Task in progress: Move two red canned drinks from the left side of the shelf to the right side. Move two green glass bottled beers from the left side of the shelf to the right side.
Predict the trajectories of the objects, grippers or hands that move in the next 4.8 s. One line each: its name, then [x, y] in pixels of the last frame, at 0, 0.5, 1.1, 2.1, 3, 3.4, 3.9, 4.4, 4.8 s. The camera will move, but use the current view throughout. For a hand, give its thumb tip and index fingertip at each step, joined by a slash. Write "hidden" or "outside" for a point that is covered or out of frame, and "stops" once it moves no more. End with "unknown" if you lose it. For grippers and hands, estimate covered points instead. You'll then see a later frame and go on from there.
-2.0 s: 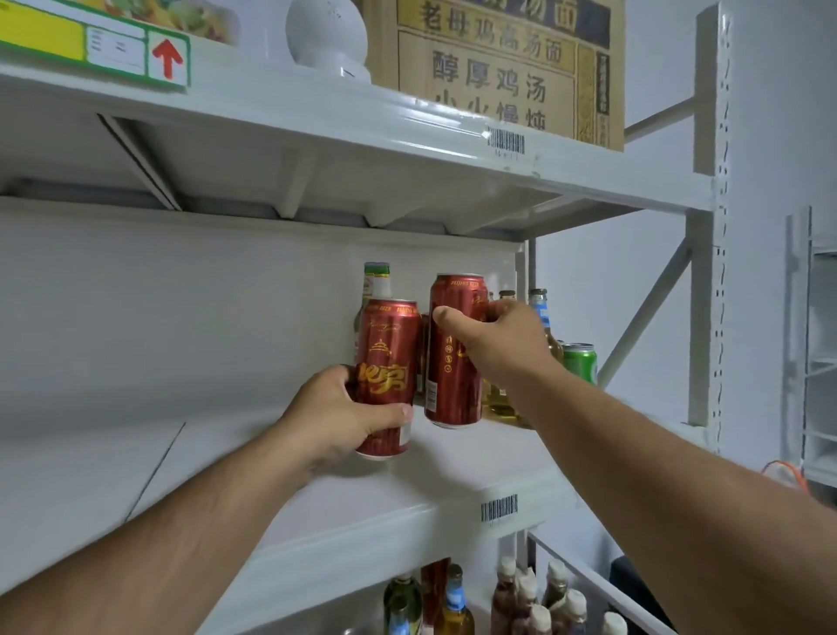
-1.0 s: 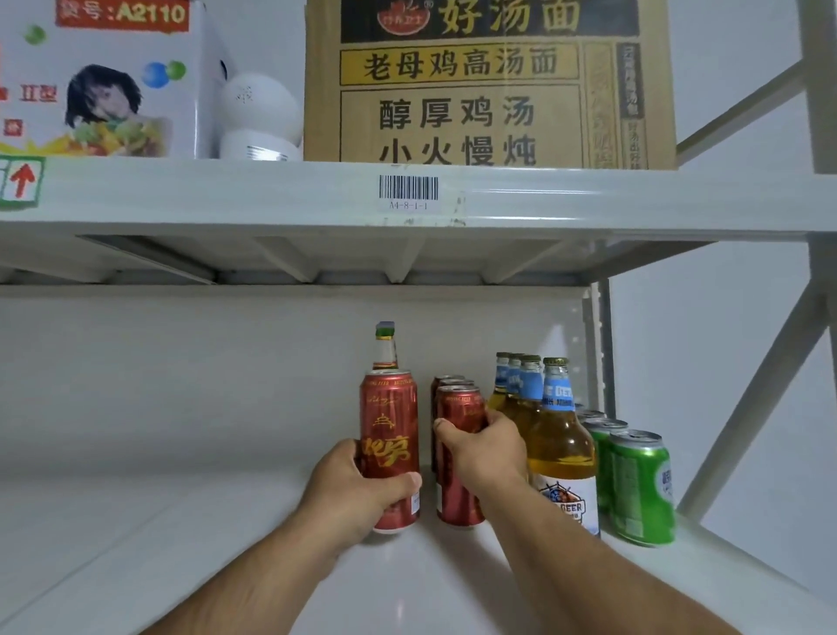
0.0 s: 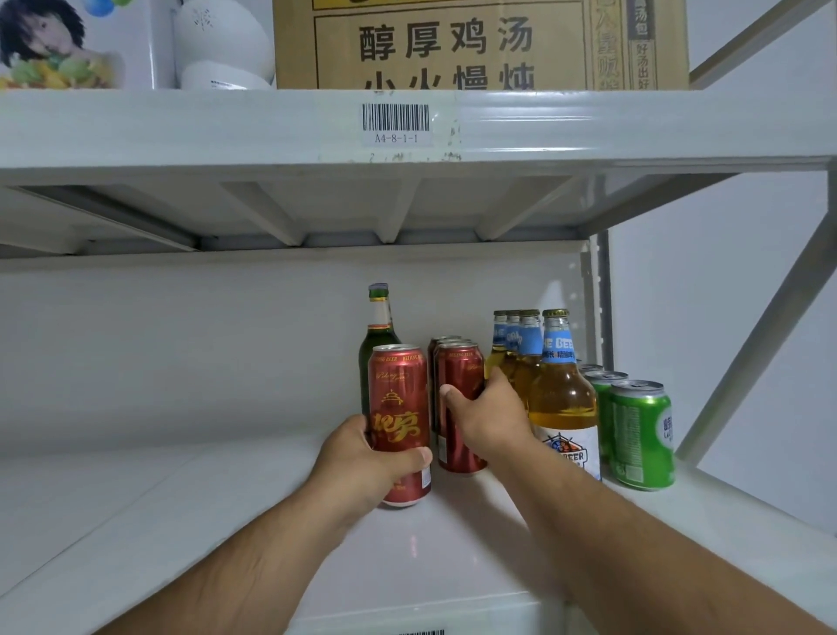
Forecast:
red drink can: [400, 424] [436, 406] [468, 424] [455, 436] stops
left hand: [434, 457]/[403, 425] [478, 443]/[435, 408] [508, 458]/[461, 424] [62, 633]/[44, 519] unknown
right hand: [443, 382]/[469, 372] [462, 476]/[463, 465] [510, 507]/[514, 479] outside/[132, 503] unknown

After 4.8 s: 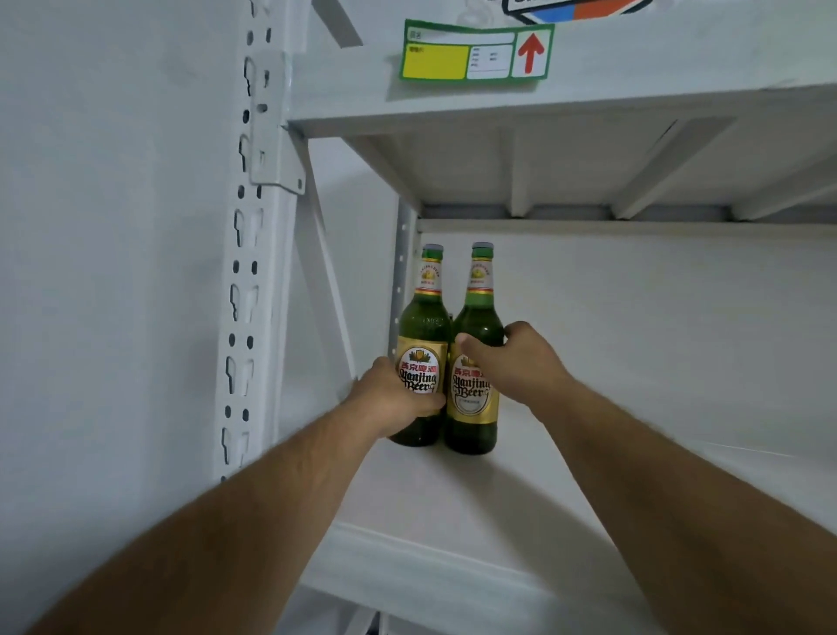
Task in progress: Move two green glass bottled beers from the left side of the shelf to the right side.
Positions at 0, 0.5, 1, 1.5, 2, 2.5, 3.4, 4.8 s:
green glass beer bottle: [422, 351] [423, 354] [479, 360] [723, 408] outside outside outside outside
green glass beer bottle: [475, 355] [477, 356] [578, 346] outside hidden hidden outside outside
left hand: [451, 403]/[417, 376] [453, 403]/[424, 379] [510, 417]/[479, 384] [809, 508]/[731, 444] outside unknown
right hand: [463, 333]/[490, 336] [458, 331]/[485, 339] [559, 314]/[589, 328] outside unknown

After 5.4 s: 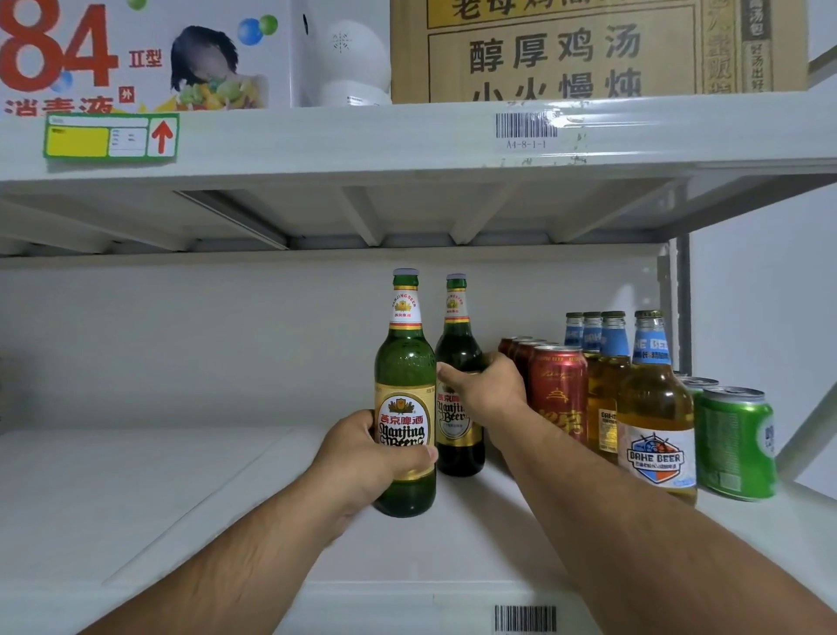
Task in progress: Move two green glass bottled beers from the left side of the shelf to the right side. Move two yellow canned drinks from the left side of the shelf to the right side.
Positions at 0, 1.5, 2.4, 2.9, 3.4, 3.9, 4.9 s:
green glass beer bottle: [404, 399] [458, 394] [444, 382] stops
green glass beer bottle: [459, 381] hidden hidden [414, 366] stops
left hand: [439, 461]/[412, 431] [496, 456]/[464, 428] [342, 504]/[313, 432] outside outside outside outside
right hand: [435, 366]/[457, 365] [523, 455]/[515, 446] [360, 547]/[385, 517] outside outside outside outside

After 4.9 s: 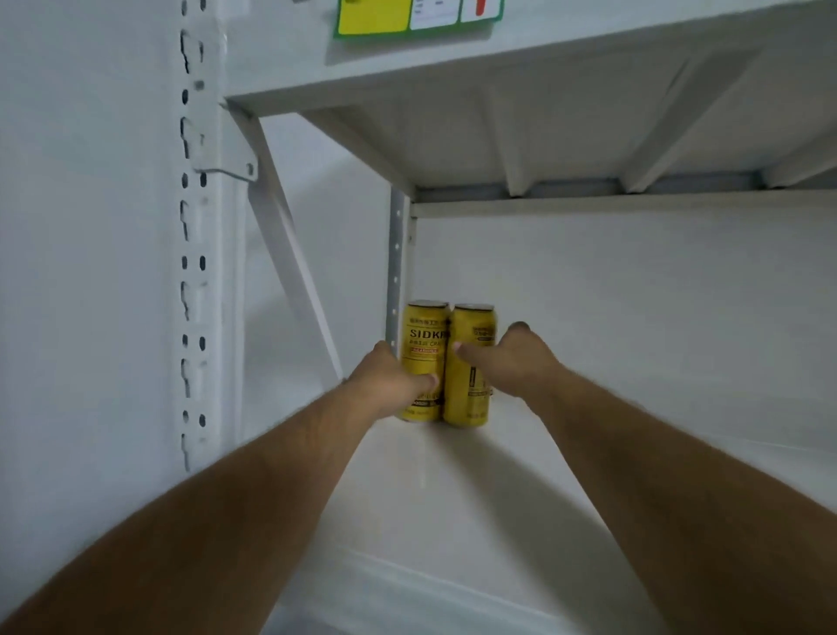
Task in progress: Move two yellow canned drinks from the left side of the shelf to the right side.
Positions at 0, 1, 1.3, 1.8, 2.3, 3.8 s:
yellow drink can: [422, 361] [441, 364] [517, 373] outside outside outside
yellow drink can: [469, 365] [508, 362] [606, 348] outside outside outside
left hand: [437, 383]/[405, 358] [467, 382]/[451, 360] [543, 394]/[523, 366] outside outside outside
right hand: [458, 342]/[496, 342] [488, 321]/[515, 334] [587, 297]/[616, 311] outside outside outside

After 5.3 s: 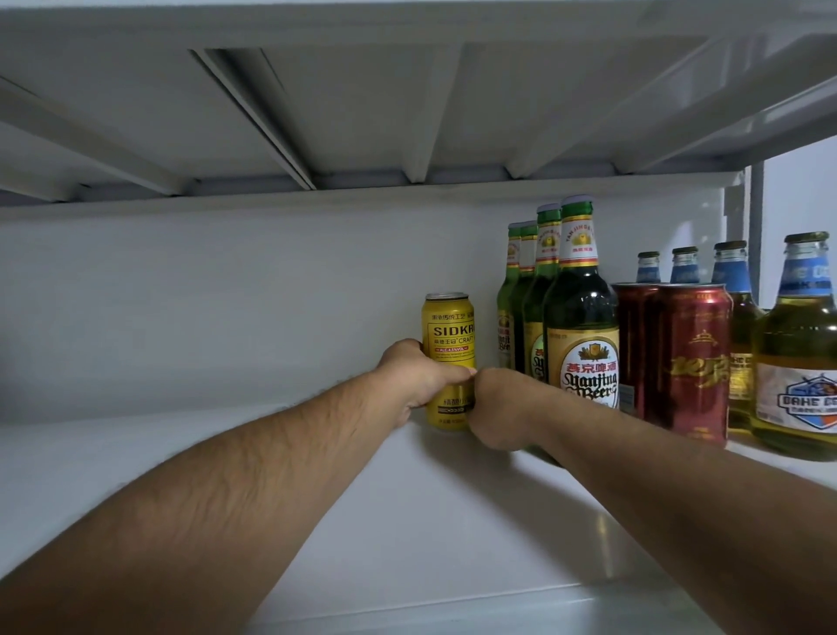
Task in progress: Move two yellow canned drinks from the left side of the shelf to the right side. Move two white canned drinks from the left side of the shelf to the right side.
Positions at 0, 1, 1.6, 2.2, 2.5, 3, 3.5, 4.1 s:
left hand: [477, 377]/[452, 361] [251, 453]/[233, 382] outside outside outside outside outside outside
right hand: [481, 413]/[467, 399] [283, 456]/[320, 438] outside outside outside outside outside outside

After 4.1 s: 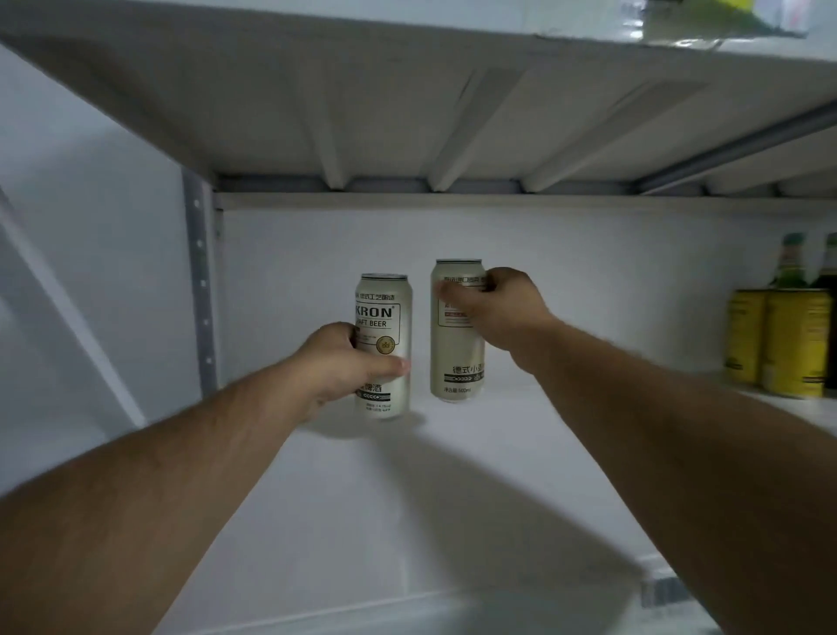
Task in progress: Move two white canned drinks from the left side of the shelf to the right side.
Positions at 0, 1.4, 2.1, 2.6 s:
white drink can: [382, 346] [696, 332] [673, 338] [684, 336]
white drink can: [458, 329] [744, 332] [679, 337] [693, 338]
left hand: [407, 372]/[397, 355] [749, 352]/[719, 339] [720, 355]/[693, 343] [729, 352]/[702, 339]
right hand: [437, 281]/[457, 292] [751, 288]/[756, 296] [684, 301]/[686, 309] [718, 314]/[717, 325]

